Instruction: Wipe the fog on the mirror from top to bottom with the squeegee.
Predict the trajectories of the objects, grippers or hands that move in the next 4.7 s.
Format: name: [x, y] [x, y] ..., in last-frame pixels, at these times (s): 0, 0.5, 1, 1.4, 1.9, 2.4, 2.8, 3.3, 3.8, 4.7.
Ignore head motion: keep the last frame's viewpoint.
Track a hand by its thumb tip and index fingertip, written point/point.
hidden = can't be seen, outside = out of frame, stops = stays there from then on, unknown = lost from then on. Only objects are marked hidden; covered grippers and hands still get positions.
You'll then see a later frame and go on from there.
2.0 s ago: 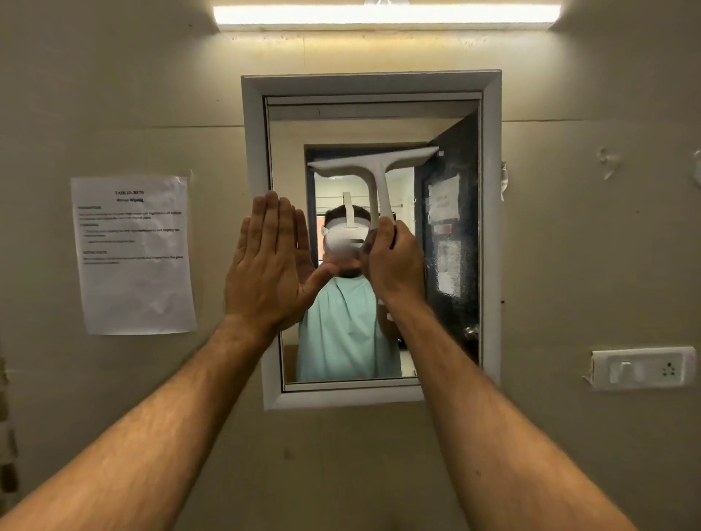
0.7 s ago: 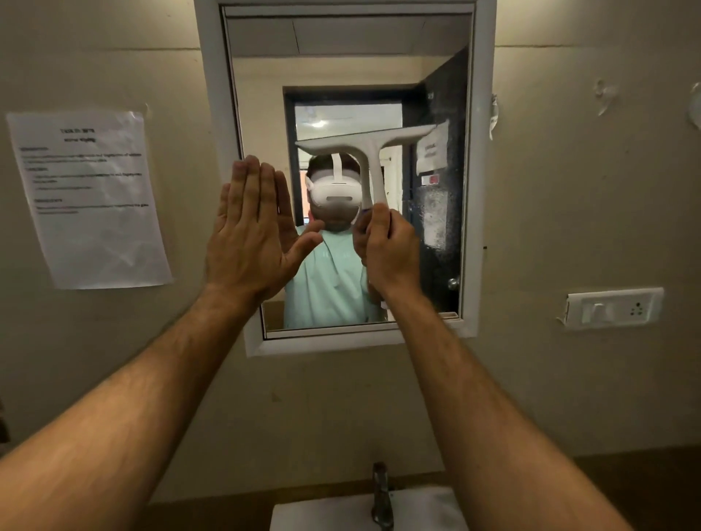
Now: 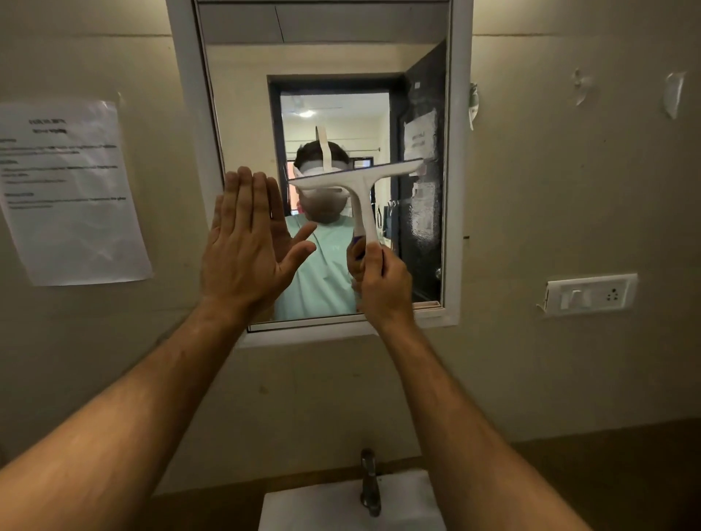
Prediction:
white squeegee with blue blade and grip: [363, 199] [355, 225] [372, 278] [377, 295] [378, 267] [379, 267] [387, 323] [396, 322] [393, 287] [391, 252]
left hand: [311, 239]/[256, 174] [315, 246]/[263, 182] [321, 253]/[274, 190] [320, 255]/[274, 191] [327, 250]/[280, 185] [334, 266]/[283, 203] [337, 275]/[288, 213] [357, 282]/[310, 219] [348, 268]/[302, 204] [342, 256]/[295, 190]
right hand: [370, 240]/[357, 257] [365, 261]/[353, 281] [377, 320]/[364, 338] [379, 338]/[368, 358] [383, 310]/[372, 330] [386, 307]/[375, 329] [393, 363]/[385, 387] [400, 361]/[392, 384] [398, 327]/[389, 348] [401, 289]/[387, 302]

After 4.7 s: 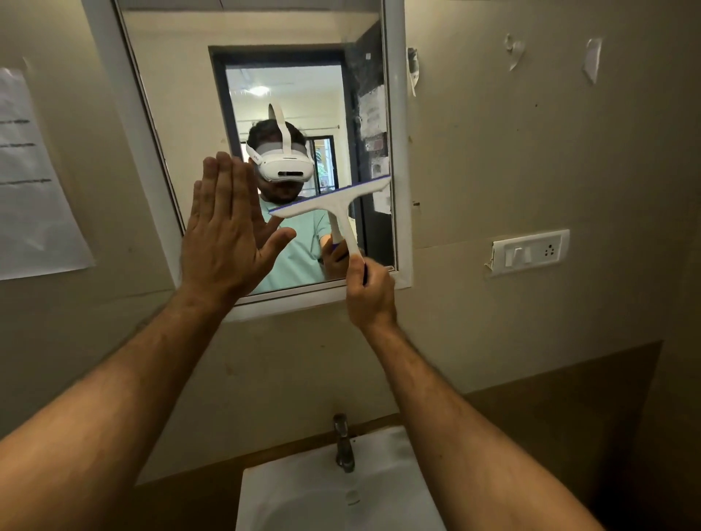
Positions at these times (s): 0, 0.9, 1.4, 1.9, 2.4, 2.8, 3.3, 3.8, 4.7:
white squeegee with blue blade and grip: [342, 219] [335, 153] [345, 213] [342, 234] [337, 219] [347, 255] [337, 210] [318, 75] [323, 36]
left hand: [290, 223]/[236, 159] [289, 213]/[235, 146] [282, 223]/[227, 157] [288, 237]/[235, 172] [287, 246]/[235, 182] [272, 230]/[211, 164] [273, 218]/[212, 151] [274, 184]/[212, 113] [242, 139]/[167, 65]
right hand: [353, 254]/[342, 269] [348, 186]/[332, 211] [354, 248]/[340, 262] [351, 272]/[340, 294] [346, 255]/[331, 270] [356, 291]/[347, 314] [350, 245]/[335, 259] [332, 108]/[318, 147] [335, 75]/[319, 105]

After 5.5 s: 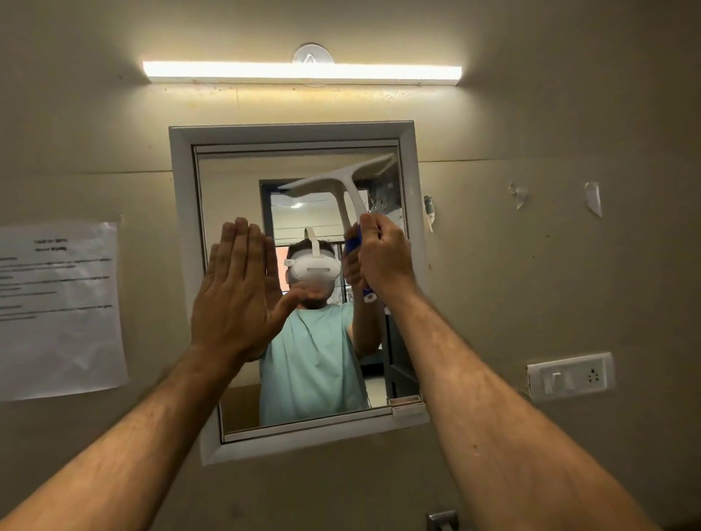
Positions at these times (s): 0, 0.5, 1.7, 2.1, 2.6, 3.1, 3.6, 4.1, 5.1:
white squeegee with blue blade and grip: [350, 191] [363, 259] [365, 288] [363, 278] [366, 339] [369, 325] [373, 350] [373, 382] [370, 394]
left hand: [304, 287]/[255, 228] [297, 302]/[251, 242] [313, 316]/[273, 259] [324, 313]/[282, 254] [311, 327]/[266, 266] [315, 337]/[272, 275] [311, 341]/[265, 275] [306, 370]/[263, 303] [303, 392]/[257, 322]
right hand: [365, 210]/[351, 232] [379, 294]/[367, 315] [379, 327]/[365, 340] [373, 316]/[366, 317] [377, 382]/[366, 369] [378, 366]/[365, 364] [383, 395]/[367, 402] [381, 428]/[369, 445] [374, 460]/[365, 456]

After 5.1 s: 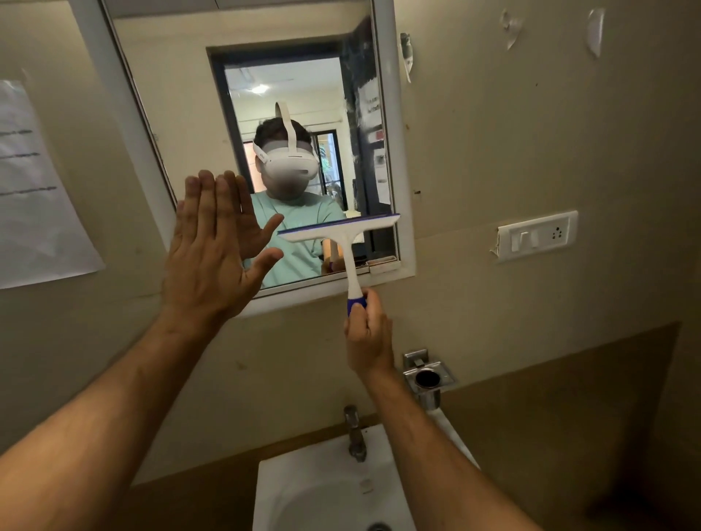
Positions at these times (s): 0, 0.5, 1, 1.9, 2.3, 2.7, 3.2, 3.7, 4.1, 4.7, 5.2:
white squeegee with blue blade and grip: [347, 251] [347, 284] [341, 277] [335, 194] [328, 113] [324, 81] [334, 134] [329, 105] [313, 2] [331, 103] [336, 132]
left hand: [278, 244]/[218, 180] [279, 251]/[222, 186] [284, 242]/[225, 174] [264, 207]/[205, 133] [260, 170]/[193, 98] [270, 172]/[209, 101] [278, 172]/[214, 101] [269, 168]/[208, 92] [255, 169]/[192, 97] [259, 183]/[200, 118] [272, 190]/[218, 129]
right hand: [353, 304]/[345, 303] [360, 334]/[350, 349] [356, 324]/[347, 339] [348, 243]/[334, 249] [347, 162]/[331, 190] [351, 124]/[334, 158] [356, 179]/[342, 205] [350, 153]/[336, 179] [329, 44]/[315, 83] [352, 151]/[334, 177] [356, 184]/[339, 206]

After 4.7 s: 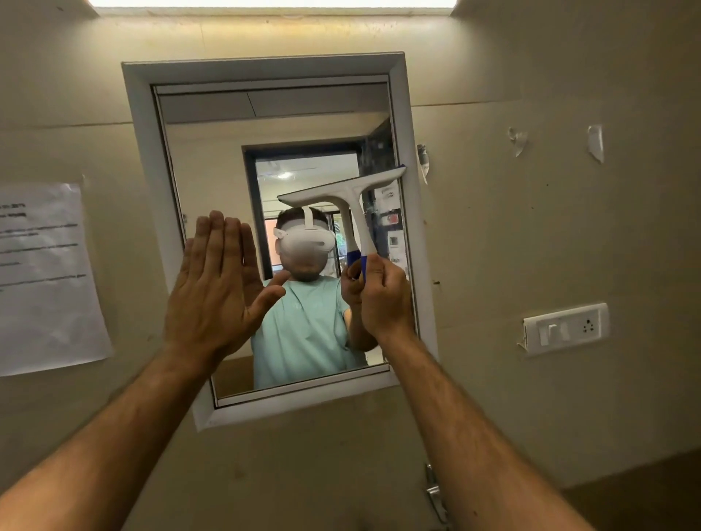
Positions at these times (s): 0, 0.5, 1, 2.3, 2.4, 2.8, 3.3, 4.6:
white squeegee with blue blade and grip: [355, 208] [359, 234] [339, 180] [349, 185] [347, 193] [358, 275] [357, 283] [365, 343]
left hand: [281, 284]/[231, 222] [294, 292]/[247, 231] [299, 288]/[255, 226] [304, 289]/[262, 224] [304, 291]/[260, 227] [300, 304]/[255, 237] [279, 328]/[236, 260] [279, 385]/[242, 308]
right hand: [375, 251]/[355, 274] [378, 283]/[359, 304] [353, 223]/[334, 247] [360, 222]/[339, 244] [364, 233]/[344, 255] [371, 323]/[353, 340] [368, 334]/[351, 351] [383, 396]/[371, 418]

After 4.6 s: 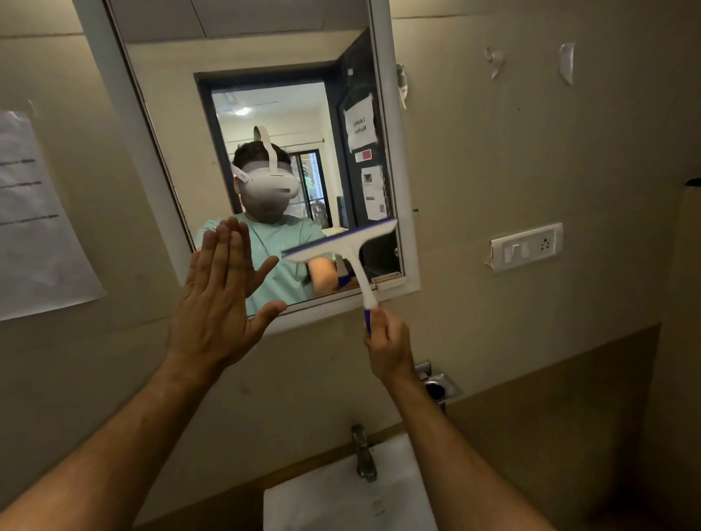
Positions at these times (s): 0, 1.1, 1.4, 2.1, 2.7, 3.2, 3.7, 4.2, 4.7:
white squeegee with blue blade and grip: [355, 263] [363, 306] [355, 252] [355, 233] [350, 182] [338, 111] [333, 80] [347, 198] [349, 296]
left hand: [284, 299]/[239, 233] [303, 345]/[268, 277] [301, 316]/[259, 247] [297, 266]/[246, 202] [307, 235]/[250, 175] [300, 216]/[240, 151] [279, 220]/[221, 151] [248, 269]/[181, 209] [264, 322]/[202, 262]
right hand: [374, 306]/[364, 326] [381, 346]/[374, 369] [375, 293]/[364, 315] [376, 275]/[364, 292] [375, 224]/[358, 240] [360, 148]/[342, 181] [355, 112]/[335, 147] [361, 242]/[341, 255] [367, 340]/[360, 364]

